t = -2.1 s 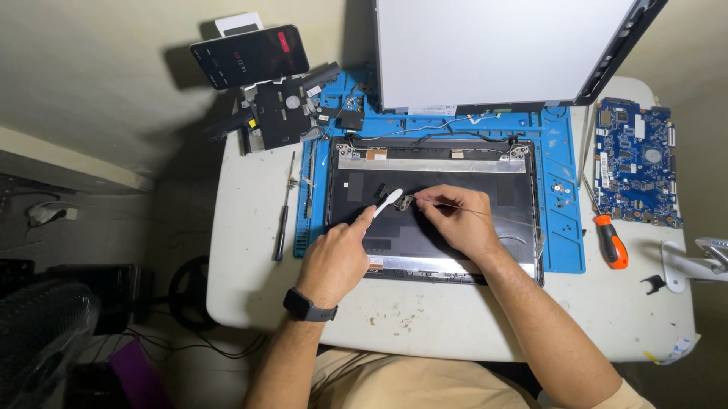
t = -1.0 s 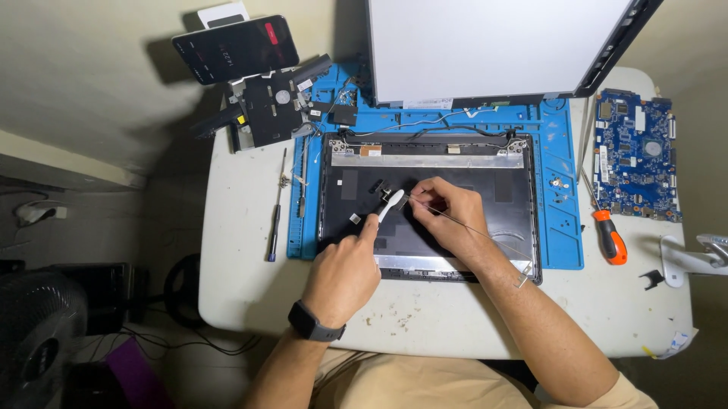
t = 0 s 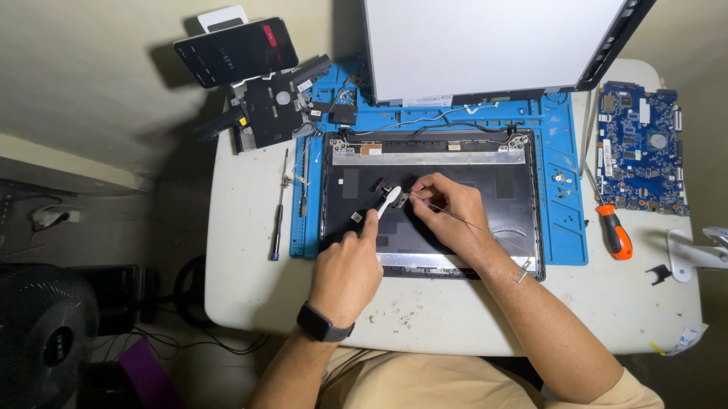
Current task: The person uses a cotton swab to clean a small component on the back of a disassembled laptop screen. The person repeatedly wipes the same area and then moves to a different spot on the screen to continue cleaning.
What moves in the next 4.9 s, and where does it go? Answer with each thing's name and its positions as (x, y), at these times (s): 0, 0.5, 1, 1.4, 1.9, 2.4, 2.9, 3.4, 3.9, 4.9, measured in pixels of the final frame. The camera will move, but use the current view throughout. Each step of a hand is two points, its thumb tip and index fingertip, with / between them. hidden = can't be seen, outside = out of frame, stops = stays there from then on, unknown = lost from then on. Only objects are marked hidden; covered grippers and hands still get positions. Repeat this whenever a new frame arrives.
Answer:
white and black toothbrush: (381, 210) (380, 207) (366, 204) (365, 205) (377, 203) (364, 204) (379, 198) (383, 209) (374, 208) (358, 197)
metal laptop hinge with long thin bracket: (455, 217) (454, 217) (452, 219) (451, 215) (453, 218) (454, 218) (452, 218) (452, 219) (452, 220) (470, 193)
left hand: (361, 256)/(370, 217) (357, 254)/(372, 209) (325, 229)/(360, 202) (329, 238)/(356, 207) (344, 237)/(369, 203) (329, 237)/(355, 205) (349, 229)/(371, 199) (350, 248)/(373, 215) (345, 251)/(364, 209) (354, 212)/(354, 190)

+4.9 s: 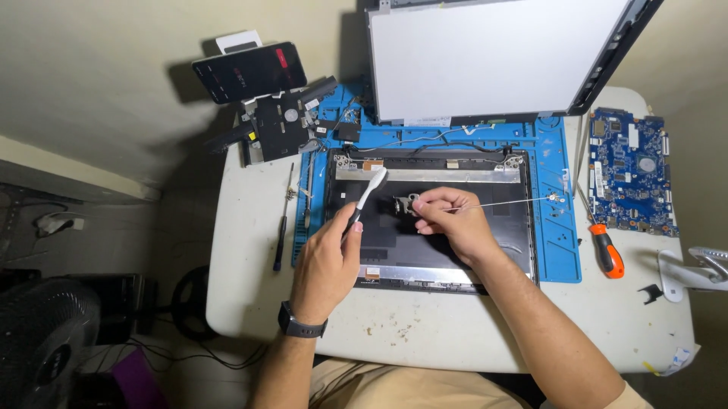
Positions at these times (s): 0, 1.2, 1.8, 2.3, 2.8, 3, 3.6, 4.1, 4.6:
white and black toothbrush: (359, 208) (397, 211) (395, 220) (397, 219) (388, 219) (401, 226) (407, 227) (405, 219) (402, 229)
left hand: (355, 222)/(356, 201) (393, 253)/(392, 210) (390, 268)/(391, 223) (400, 259)/(393, 222) (391, 249)/(384, 214) (404, 258)/(396, 219) (415, 255)/(408, 235) (415, 243)/(406, 228) (414, 258)/(407, 243)
right hand: (417, 207)/(416, 200) (423, 194)/(421, 188) stops

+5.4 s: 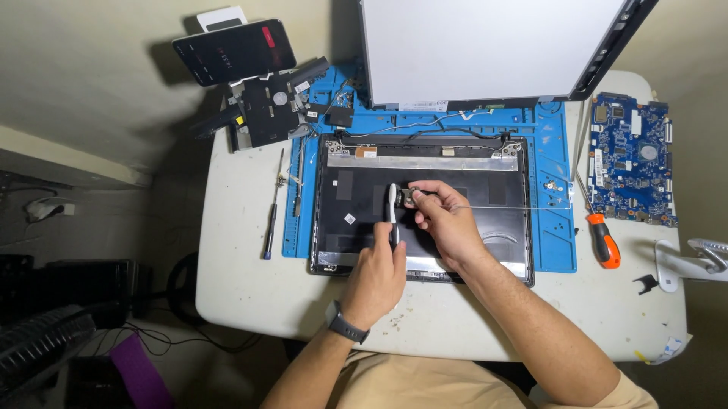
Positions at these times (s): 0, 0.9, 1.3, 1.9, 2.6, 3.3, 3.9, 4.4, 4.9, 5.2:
left hand: (401, 245)/(393, 230) (399, 255)/(393, 241) (403, 248)/(397, 234) (396, 246)/(392, 234) (398, 239)/(394, 234) (397, 245)/(391, 232) (401, 246)/(395, 220) (406, 258)/(402, 228) (403, 242)/(400, 218) (404, 244)/(401, 216)

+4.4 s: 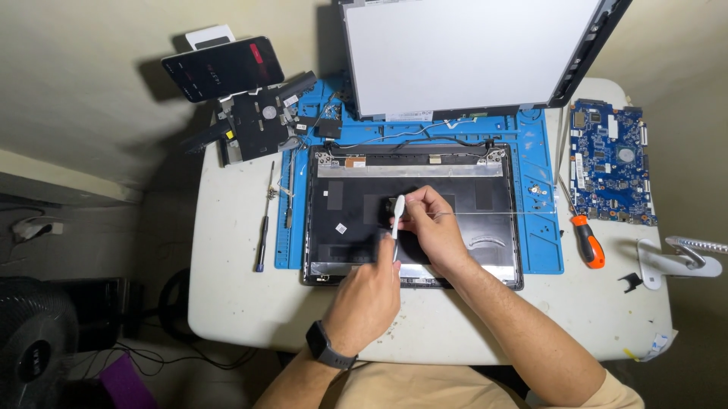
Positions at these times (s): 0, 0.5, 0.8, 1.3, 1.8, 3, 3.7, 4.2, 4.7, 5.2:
white and black toothbrush: (395, 233) (393, 218) (395, 221) (392, 229) (380, 225) (379, 231) (375, 237) (384, 227) (382, 222) (380, 228)
left hand: (399, 267)/(394, 237) (396, 251)/(392, 226) (396, 252)/(393, 225) (393, 264)/(386, 236) (386, 251)/(382, 235) (383, 256)/(382, 243) (381, 265)/(377, 253) (390, 254)/(386, 237) stops

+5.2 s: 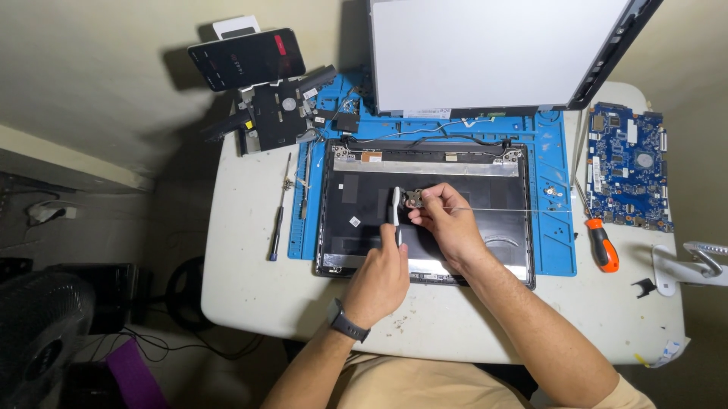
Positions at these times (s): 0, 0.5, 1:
white and black toothbrush: (396, 223) (396, 244) (352, 242)
left hand: (402, 245)/(395, 231) (402, 270)/(398, 262) (352, 262)/(354, 253)
right hand: (426, 194)/(421, 198) (427, 192)/(425, 198) (455, 212)/(457, 219)

